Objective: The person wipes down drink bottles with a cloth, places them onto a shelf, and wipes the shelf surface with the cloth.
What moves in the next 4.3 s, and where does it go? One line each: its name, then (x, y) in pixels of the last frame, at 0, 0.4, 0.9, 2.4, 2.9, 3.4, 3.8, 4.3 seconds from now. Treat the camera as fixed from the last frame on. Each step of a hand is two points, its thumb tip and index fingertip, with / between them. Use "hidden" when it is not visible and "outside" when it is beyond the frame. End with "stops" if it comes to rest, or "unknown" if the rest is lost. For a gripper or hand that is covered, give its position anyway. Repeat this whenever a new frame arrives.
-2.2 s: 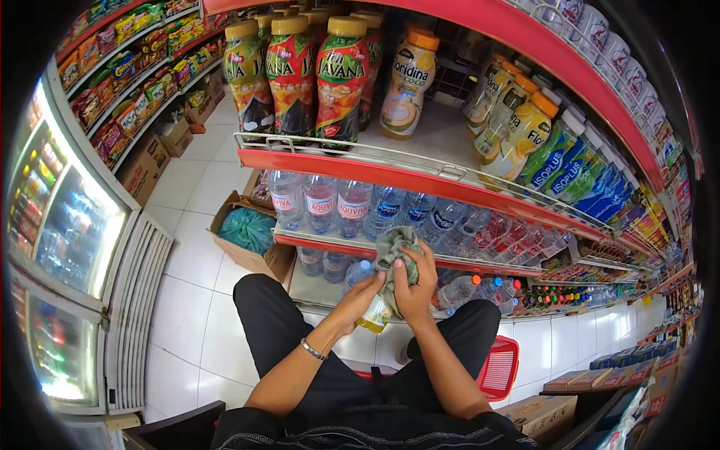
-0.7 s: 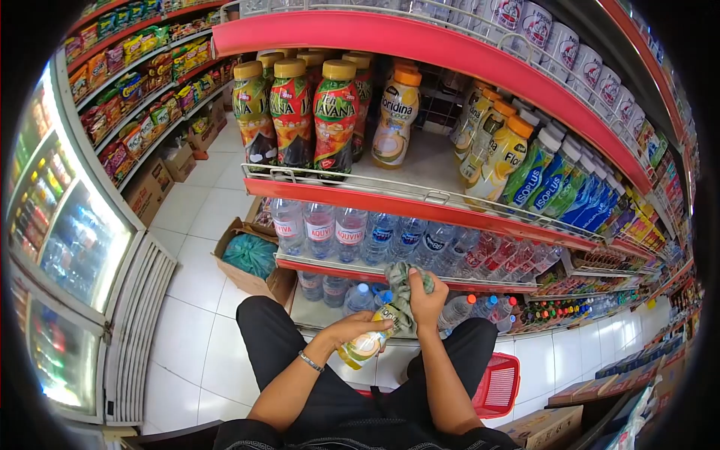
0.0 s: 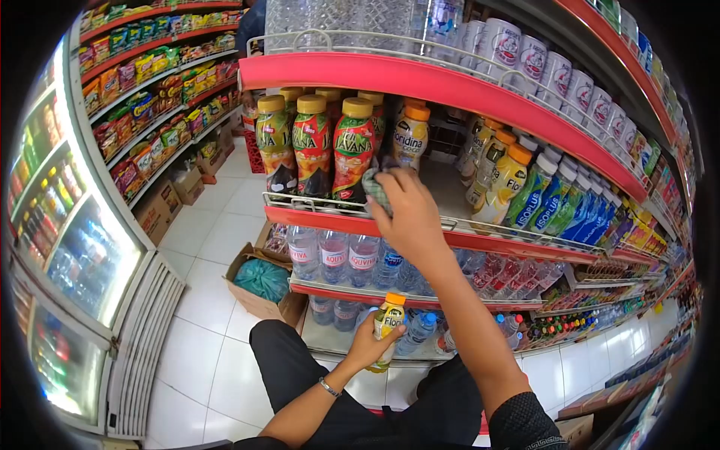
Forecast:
grey-green cloth: (377, 189) (403, 201) (477, 236) (415, 54) (511, 106) (626, 178) (585, 142) (298, 92)
right hand: (374, 201)/(383, 179) (401, 205)/(419, 198) (479, 243)/(493, 236) (422, 66)/(437, 38) (517, 136)/(523, 105) (625, 179)/(635, 175) (588, 139)/(601, 136) (316, 119)/(302, 76)

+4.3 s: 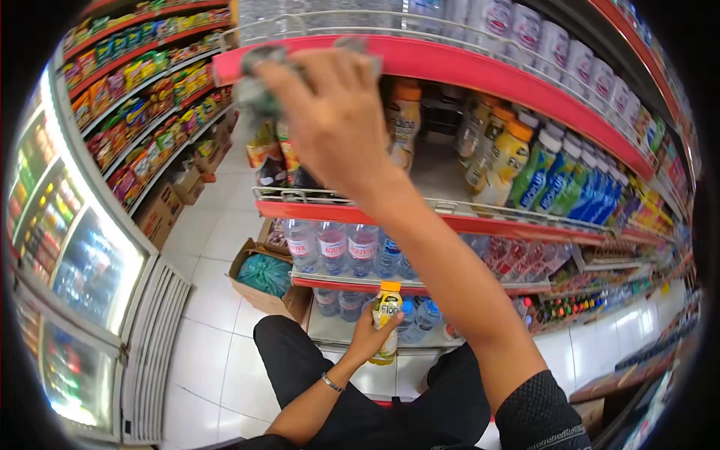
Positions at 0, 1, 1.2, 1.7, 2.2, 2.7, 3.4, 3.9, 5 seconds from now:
grey-green cloth: (270, 81) (389, 319) (415, 301) (401, 351) (405, 323) (406, 326) (401, 335) (428, 353) hidden
yellow Floridina bottle with orange cap: (386, 321) (383, 319) (389, 343) (389, 329) (408, 185) (404, 147) (395, 145) stops
left hand: (400, 315)/(390, 303) (375, 305)/(383, 303) (395, 313)/(400, 321) (411, 336)/(388, 311) (447, 220)/(414, 157) (430, 168)/(410, 119) (421, 172)/(394, 121) (511, 183)/(492, 139) (514, 185)/(487, 159)
right hand: (293, 107)/(271, 64) (395, 332)/(398, 310) (418, 308)/(424, 291) (405, 316)/(396, 318) (414, 306)/(406, 308) (413, 308)/(409, 310) (400, 322)/(405, 321) (415, 344)/(419, 337) (503, 396)/(499, 396)

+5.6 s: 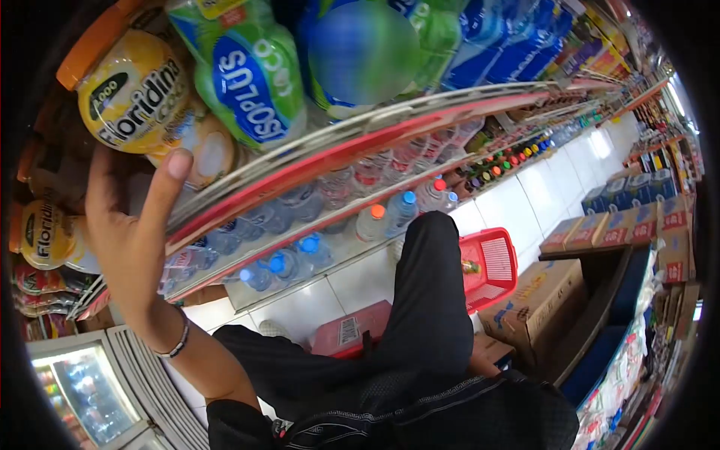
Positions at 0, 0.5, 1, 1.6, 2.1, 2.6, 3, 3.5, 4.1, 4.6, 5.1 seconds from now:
grey-green cloth: hidden (465, 280) (465, 259) (491, 247) (357, 366) (256, 318) (281, 325) (302, 340) (304, 335) (306, 328) (336, 267)
dark tea bottle with green label and yellow cap: (470, 267) (475, 265) (482, 263) (434, 266) (352, 269) (323, 284) (320, 277) (317, 264) (335, 262) (319, 272) (332, 306)
left hand: (177, 153)/(146, 119) (164, 144)/(135, 115) (161, 136)/(116, 120) (101, 341)/(79, 297) (348, 350)/(324, 296) (275, 296)/(289, 275) (280, 301)/(291, 278) (282, 288)/(298, 270) (295, 294)/(305, 272) (280, 308)/(290, 279) (321, 314)/(343, 318)
right hand: (433, 330)/(433, 329) (460, 263)/(458, 261) (475, 250)/(461, 253) (504, 241)/(503, 240) (369, 351)/(350, 352) (284, 345)/(267, 315) (294, 326)/(278, 322) (308, 350)/(301, 343) (313, 330)/(295, 325) (309, 333)/(297, 318) (326, 251)/(325, 243)

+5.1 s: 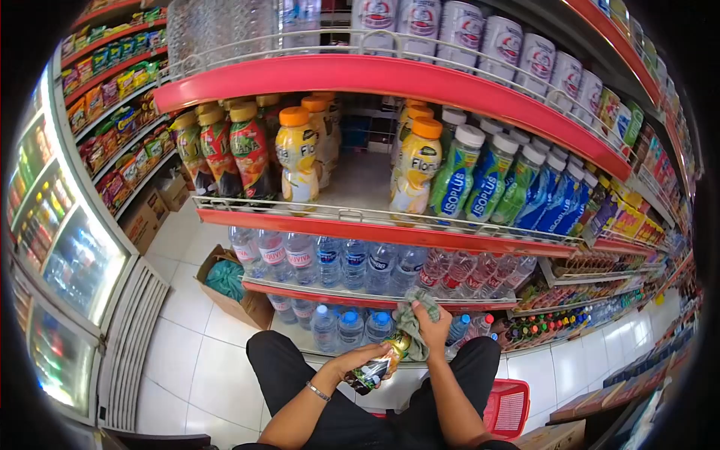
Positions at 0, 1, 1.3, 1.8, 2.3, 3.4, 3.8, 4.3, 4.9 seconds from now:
grey-green cloth: (413, 321) (400, 370) (391, 349) stops
dark tea bottle with green label and yellow cap: (378, 363) (388, 334) (344, 180) (371, 144) hidden hidden hidden hidden hidden
left hand: (387, 345)/(396, 361) (408, 348)/(398, 312) (377, 210)/(347, 154) (386, 158)/(363, 112) (380, 125)/(358, 96) (383, 115)/(373, 90) (370, 120)/(364, 91) (370, 116)/(365, 91) (371, 112)/(370, 88)
right hand: (415, 305)/(414, 303) (398, 337)/(389, 335) (397, 333)/(390, 332) (395, 336)/(390, 337) (392, 336)/(388, 336) stops

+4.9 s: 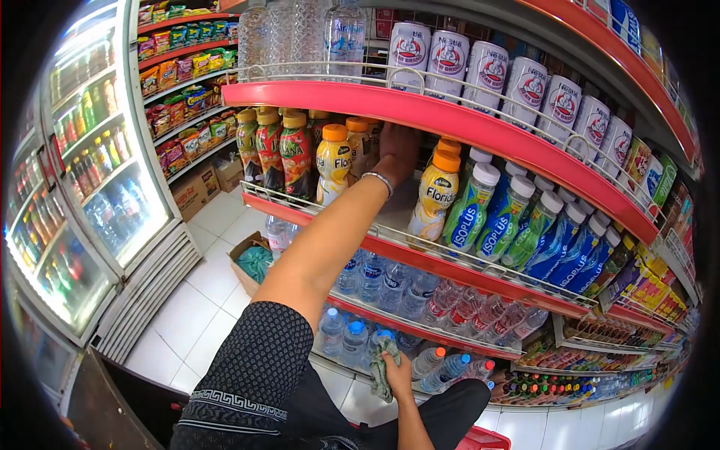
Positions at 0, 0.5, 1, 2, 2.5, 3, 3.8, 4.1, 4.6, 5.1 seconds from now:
left hand: (412, 140)/(415, 118) (412, 133)/(414, 116) (417, 132)/(419, 113) (427, 131)/(429, 114) (411, 123)/(411, 104) (410, 126)/(410, 107) (410, 130)/(413, 120) (421, 133)/(418, 125) (438, 122)/(437, 111) (424, 114)/(422, 104)

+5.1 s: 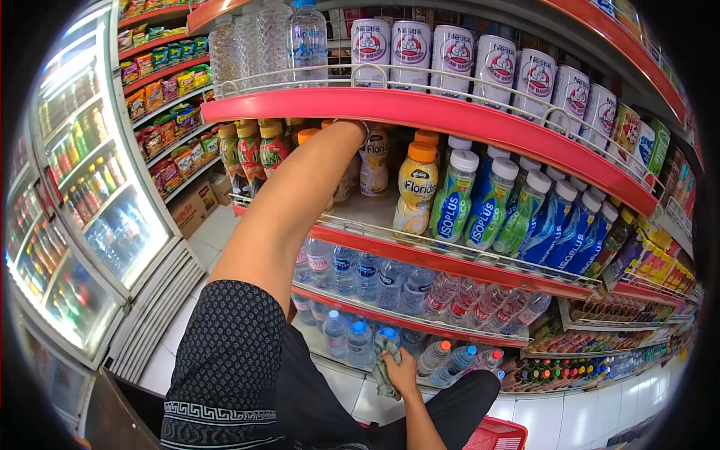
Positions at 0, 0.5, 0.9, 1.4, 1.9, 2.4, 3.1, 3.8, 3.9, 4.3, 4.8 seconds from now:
yellow Floridina bottle with orange cap: (375, 161) (375, 161) (375, 161) (375, 161) (375, 161) (375, 161) (376, 162) (354, 169) (351, 169) hidden hidden
left hand: (400, 107)/(397, 98) (390, 100)/(386, 91) (378, 98)/(373, 90) (371, 99)/(365, 90) (374, 99)/(366, 91) (369, 99)/(361, 93) (388, 123)/(382, 112) (404, 117)/(386, 100) (398, 115)/(386, 99) (382, 108)/(379, 97) (396, 134)/(402, 116)

